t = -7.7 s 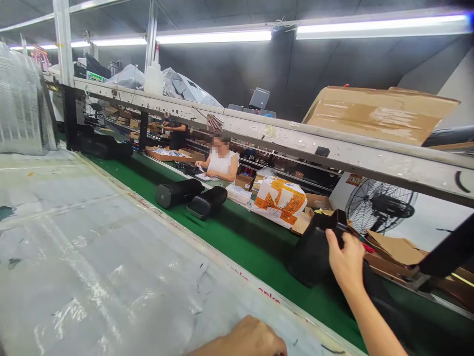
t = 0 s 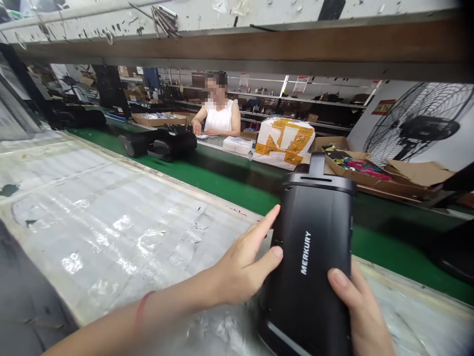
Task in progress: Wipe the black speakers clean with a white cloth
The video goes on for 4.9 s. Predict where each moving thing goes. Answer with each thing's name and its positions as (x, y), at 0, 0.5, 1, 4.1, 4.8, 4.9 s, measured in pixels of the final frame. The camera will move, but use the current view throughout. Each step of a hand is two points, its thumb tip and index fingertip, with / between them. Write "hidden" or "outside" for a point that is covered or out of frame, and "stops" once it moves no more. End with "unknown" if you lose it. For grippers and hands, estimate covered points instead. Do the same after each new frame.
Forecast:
black speaker with handle: (310, 267) (302, 270) (323, 276) (265, 232) (273, 231) (273, 231)
left hand: (284, 243)/(279, 205) (298, 267)/(288, 219) (294, 250)/(290, 214) (258, 220)/(254, 186) (257, 224)/(253, 184) (257, 225)/(253, 185)
right hand: (324, 264)/(323, 241) (344, 276)/(304, 281) (369, 265)/(314, 254) (282, 308)/(293, 242) (269, 309)/(295, 245) (272, 306)/(297, 246)

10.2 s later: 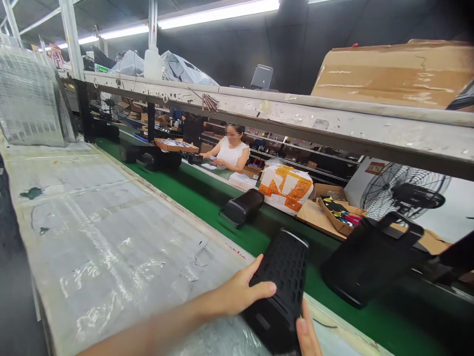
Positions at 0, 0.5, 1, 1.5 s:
black speaker with handle: (278, 287) (279, 287) (280, 250) (279, 240)
left hand: (275, 287)/(261, 256) (275, 316)/(263, 314) (270, 314)/(275, 279) (272, 316)/(267, 276)

